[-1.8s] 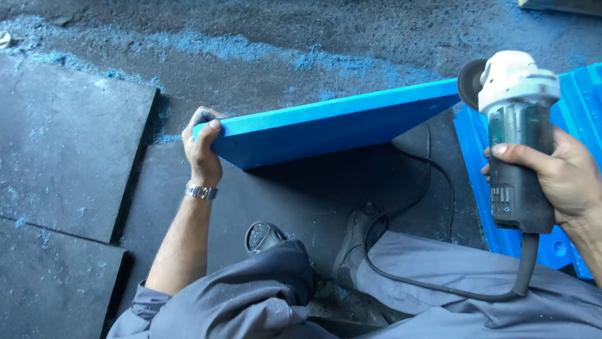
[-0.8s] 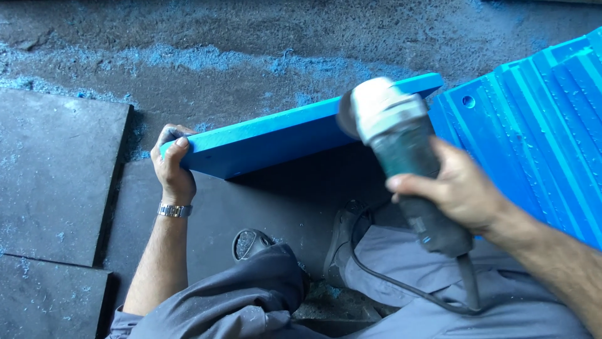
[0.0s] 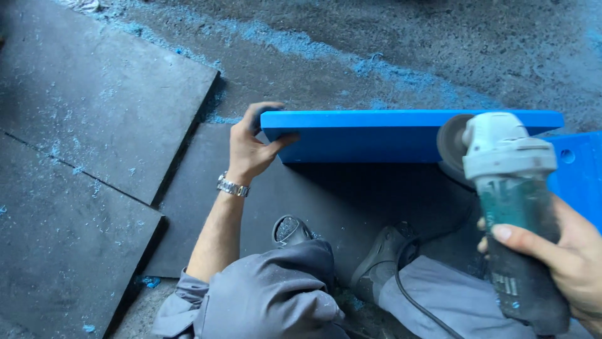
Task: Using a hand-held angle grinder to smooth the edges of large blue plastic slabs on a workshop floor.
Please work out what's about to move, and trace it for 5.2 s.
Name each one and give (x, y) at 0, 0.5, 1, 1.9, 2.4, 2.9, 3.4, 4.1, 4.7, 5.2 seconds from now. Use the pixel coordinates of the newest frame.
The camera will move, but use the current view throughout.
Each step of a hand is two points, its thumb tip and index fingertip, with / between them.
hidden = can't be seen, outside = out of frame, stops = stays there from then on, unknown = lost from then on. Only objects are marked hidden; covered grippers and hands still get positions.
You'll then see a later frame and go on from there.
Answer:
corded angle grinder: (515, 218) (302, 183) (442, 190) outside outside outside outside outside outside outside
blue plastic slab with corner holes: (386, 135) (397, 130) (383, 134) (387, 134) (380, 134) (414, 134) (380, 137) (417, 107) (434, 108) (393, 125)
left hand: (293, 136)/(275, 100) (294, 134)/(284, 112) (297, 134)/(286, 116) (298, 131)/(284, 119) (295, 132)/(282, 120) (371, 132)/(365, 106) (529, 115)/(532, 107) (456, 29)/(405, 21) (467, 7)/(428, 6) (286, 80)/(281, 87)
right hand: (502, 227)/(500, 204) (277, 190)/(298, 167) (426, 178)/(422, 179) outside/(580, 169) outside/(582, 170) outside outside outside outside outside

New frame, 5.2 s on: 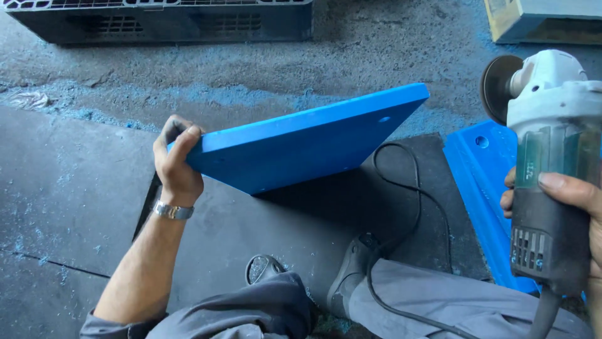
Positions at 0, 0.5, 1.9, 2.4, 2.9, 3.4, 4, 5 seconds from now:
corded angle grinder: (555, 174) (514, 176) (362, 195) (530, 179) (332, 207) (383, 204) (325, 215) (247, 247)
blue plastic slab with corner holes: (301, 146) (301, 150) (288, 157) (310, 154) (288, 163) (299, 159) (312, 154) (318, 152)
left hand: (196, 132)/(197, 138) (201, 144)/(207, 142) (247, 169)/(226, 150) (251, 167)/(229, 149) (251, 180)/(235, 158) (250, 177)/(234, 158) stops
right hand: (553, 180)/(515, 179) (498, 183)/(498, 157) (344, 212)/(354, 178) (516, 179)/(511, 162) (313, 234)/(322, 183) (359, 224)/(369, 188) (299, 239)/(319, 194) (224, 257)/(242, 220)

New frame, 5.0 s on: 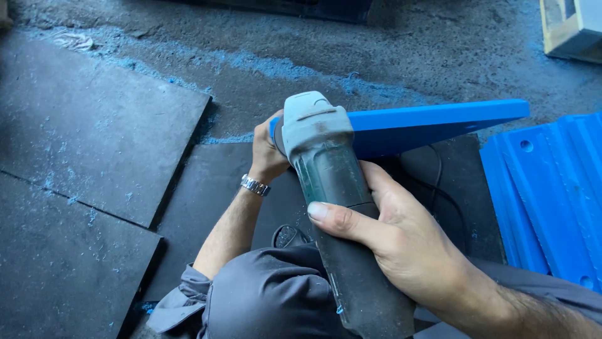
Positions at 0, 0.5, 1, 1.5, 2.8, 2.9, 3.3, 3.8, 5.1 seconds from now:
corded angle grinder: (339, 202) (552, 186) (328, 198) (455, 207) (596, 186) (552, 195) (475, 210) (480, 235) (450, 246)
blue plastic slab with corner holes: (386, 130) (375, 136) (381, 133) (366, 137) (393, 112) (403, 109) (386, 86) (391, 105) (416, 128)
left hand: (313, 143)/(302, 120) (319, 147)/(307, 131) (312, 149)/(301, 122) (317, 149)/(303, 131) (313, 124)/(309, 91) (324, 115)/(323, 78) (486, 75)/(506, 33) (482, 42)/(467, 51) (455, 90)/(451, 68)
right hand: (326, 206)/(327, 178) (552, 163)/(519, 175) (321, 201)/(323, 182) (453, 197)/(434, 201) (596, 193)/(593, 181) (547, 199)/(562, 184) (478, 210)/(491, 196) (476, 233)/(489, 223) (446, 258)/(475, 244)

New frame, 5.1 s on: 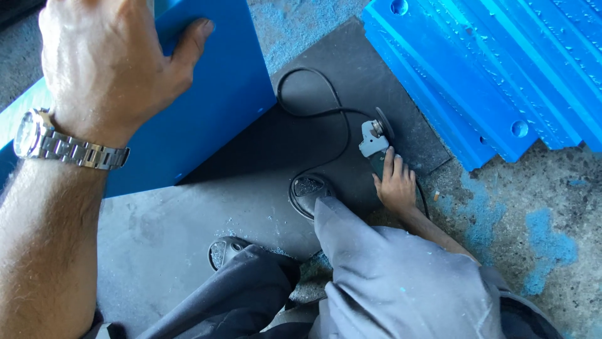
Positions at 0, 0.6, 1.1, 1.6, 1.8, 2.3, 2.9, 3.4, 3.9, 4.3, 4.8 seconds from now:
corded angle grinder: (381, 155) (371, 161) (387, 137) (384, 138) (369, 129) stops
blue plastic slab with corner holes: (183, 113) (183, 107) (173, 109) (129, 132) (74, 152) (142, 216) (144, 308) outside (89, 327) (65, 336) (59, 333)
left hand: (190, 32)/(145, 9) (184, 32)/(138, 3) (184, 31)/(152, 2) (133, 72)/(32, 11) (8, 143)/outside outside outside outside (154, 303)/(114, 308) (127, 314)/(87, 311) (114, 323)/(78, 307)
right hand: (374, 177)/(390, 150) (363, 184)/(382, 158) (377, 157)/(402, 133) (363, 149)/(376, 133) (313, 110)/(317, 99) (235, 148)/(254, 163) (187, 222)/(222, 210) (87, 265)/(97, 253) (195, 228)/(204, 226) (233, 216)/(239, 214) (241, 210)/(245, 210)

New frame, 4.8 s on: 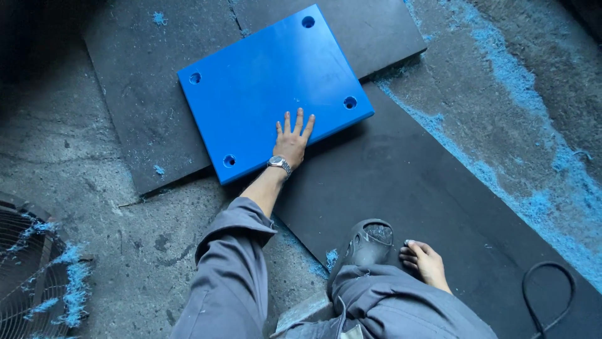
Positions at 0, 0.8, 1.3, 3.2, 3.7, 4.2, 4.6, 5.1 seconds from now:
left hand: (295, 145)/(314, 118) (488, 201)/(499, 177) outside outside outside (559, 103)/(539, 90) (564, 101)/(542, 94) (600, 129)/(573, 116)
right hand: (412, 246)/(408, 246) (538, 266)/(547, 261) outside unknown

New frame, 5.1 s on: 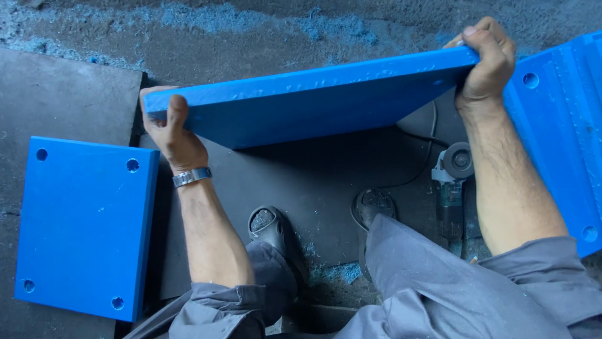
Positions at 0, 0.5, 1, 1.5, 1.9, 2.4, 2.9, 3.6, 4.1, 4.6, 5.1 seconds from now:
corded angle grinder: (451, 190) (451, 190) (447, 210) (515, 211) outside (573, 161) (537, 160) (484, 156) (499, 158) (524, 155) (530, 161)
blue plastic slab with corner holes: (312, 104) (331, 124) (319, 115) (348, 125) (339, 127) (337, 129) (328, 131) (326, 132) (320, 133) (314, 134) (314, 136)
left hand: (177, 100)/(173, 99) (187, 84)/(182, 94) (187, 120)/(165, 82) (221, 130)/(202, 108) (220, 131)/(199, 111) (219, 129)/(196, 112) (217, 129)/(196, 113) stops
right hand: (473, 33)/(469, 48) (547, 210)/(547, 216) (429, 223)/(465, 219) (515, 237)/(487, 206) outside/(575, 165) (593, 196)/(545, 146) (566, 189)/(509, 150) (520, 185)/(464, 154) (521, 189)/(477, 157) (543, 180)/(494, 154) (548, 188)/(496, 159)

